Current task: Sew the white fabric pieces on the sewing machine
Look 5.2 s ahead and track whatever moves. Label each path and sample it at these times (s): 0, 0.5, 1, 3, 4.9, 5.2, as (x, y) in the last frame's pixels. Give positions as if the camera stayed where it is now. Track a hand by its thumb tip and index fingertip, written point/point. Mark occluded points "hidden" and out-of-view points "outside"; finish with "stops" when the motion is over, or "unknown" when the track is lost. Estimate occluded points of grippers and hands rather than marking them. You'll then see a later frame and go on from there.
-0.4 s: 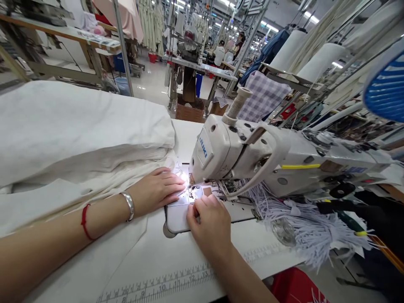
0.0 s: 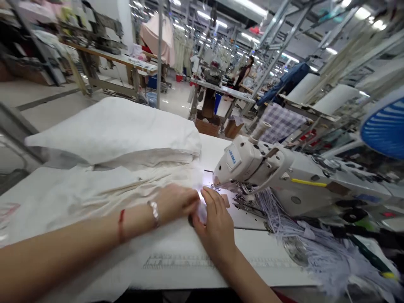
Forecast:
white patterned fabric piece: (120, 198) hidden hidden outside hidden hidden
white patterned fabric piece: (120, 130) (120, 130) (120, 130) (120, 130) (142, 225) (143, 234)

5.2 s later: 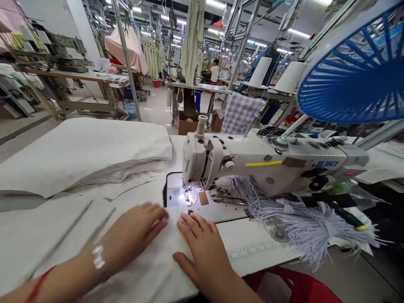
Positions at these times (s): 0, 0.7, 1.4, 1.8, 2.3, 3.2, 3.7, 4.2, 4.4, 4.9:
white patterned fabric piece: (120, 257) (138, 257) (141, 263) (141, 261) (137, 266) (145, 258) (140, 262) (144, 251) (144, 255) (142, 257)
right hand: (171, 254)/(175, 223) (188, 209)/(190, 212) (190, 208)/(182, 205) (184, 206)/(184, 205) (186, 207)/(181, 204) (198, 213)/(188, 210) (191, 238)/(188, 215) (190, 227)/(188, 205) (190, 228)/(187, 206) (192, 202)/(194, 203)

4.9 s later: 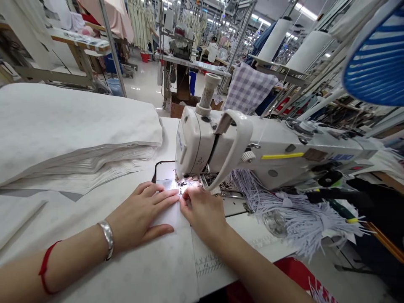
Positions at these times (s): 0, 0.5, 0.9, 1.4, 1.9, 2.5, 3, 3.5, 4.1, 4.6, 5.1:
white patterned fabric piece: (123, 261) (126, 251) (122, 253) (128, 250) (121, 258) (104, 233) (104, 225) (92, 214) (83, 218) (94, 201) (81, 204)
left hand: (175, 226)/(181, 199) (173, 223)/(179, 197) (173, 224)/(180, 199) (174, 226)/(182, 200) (171, 222)/(181, 204) (174, 235)/(181, 207) (170, 226)/(180, 207) (168, 235)/(182, 206) (170, 242)/(180, 205) (167, 228)/(181, 207) (169, 213)/(181, 209)
right hand: (185, 197)/(187, 197) (186, 194)/(187, 196) (179, 196)/(186, 198) (179, 200)/(186, 213) (182, 203)/(185, 213) (182, 207)/(184, 217) (182, 207)/(184, 217) (183, 207)/(183, 218) (182, 208)/(183, 218) (182, 207)/(182, 215) (182, 202)/(183, 209)

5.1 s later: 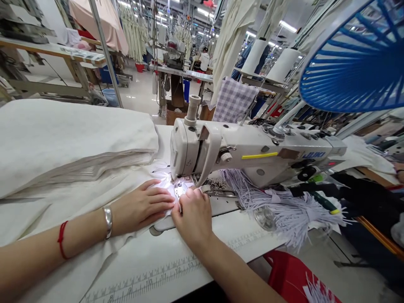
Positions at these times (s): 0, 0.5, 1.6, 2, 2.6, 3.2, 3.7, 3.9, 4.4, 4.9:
white patterned fabric piece: (73, 135) (73, 135) (73, 135) (73, 135) (73, 135) (47, 143) (110, 208) (111, 225) (99, 243) (105, 253)
left hand: (167, 213)/(177, 209) (166, 202)/(176, 201) unknown
right hand: (179, 203)/(179, 210) (179, 195)/(179, 198) (89, 226)/(75, 228) unknown

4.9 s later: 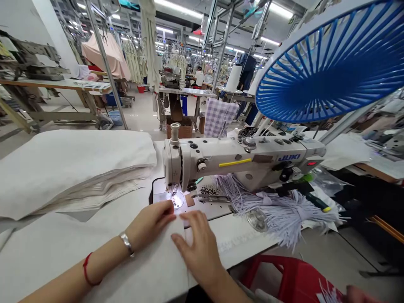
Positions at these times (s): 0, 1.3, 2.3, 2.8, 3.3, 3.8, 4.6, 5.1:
white patterned fabric piece: (114, 265) (110, 263) (109, 270) (104, 276) (125, 257) (124, 252) (130, 245) (132, 250)
left hand: (175, 214)/(170, 219) (171, 208)/(170, 216) (172, 209)/(170, 217) (172, 208)/(169, 218) (174, 209)/(172, 212) (169, 223)/(175, 214) (171, 225)/(175, 206) (171, 226)/(176, 205)
right hand: (170, 237)/(175, 221) (177, 209)/(169, 208) (174, 215)/(169, 214) (174, 218)/(169, 214) (180, 216)/(175, 214) (178, 224)/(173, 216) (175, 228)/(173, 209) (176, 227)/(174, 208)

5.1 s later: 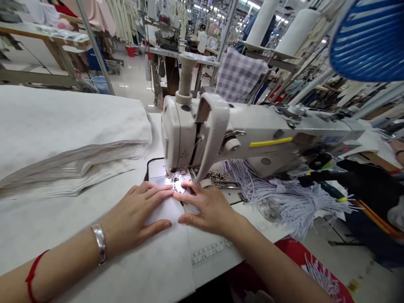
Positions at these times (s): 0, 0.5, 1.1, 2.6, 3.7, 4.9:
white patterned fabric piece: (117, 257) (114, 260) (115, 254) (99, 245) (84, 233) (87, 225)
left hand: (171, 219)/(176, 193) (170, 226)/(174, 196) (170, 227)/(175, 195) (168, 221)/(176, 198) (167, 233)/(174, 203) (163, 238)/(177, 210)
right hand: (177, 220)/(174, 197) (179, 192)/(179, 194) (183, 191)/(182, 196) (176, 200)/(178, 209) (175, 204)/(176, 211) (176, 206)/(177, 212)

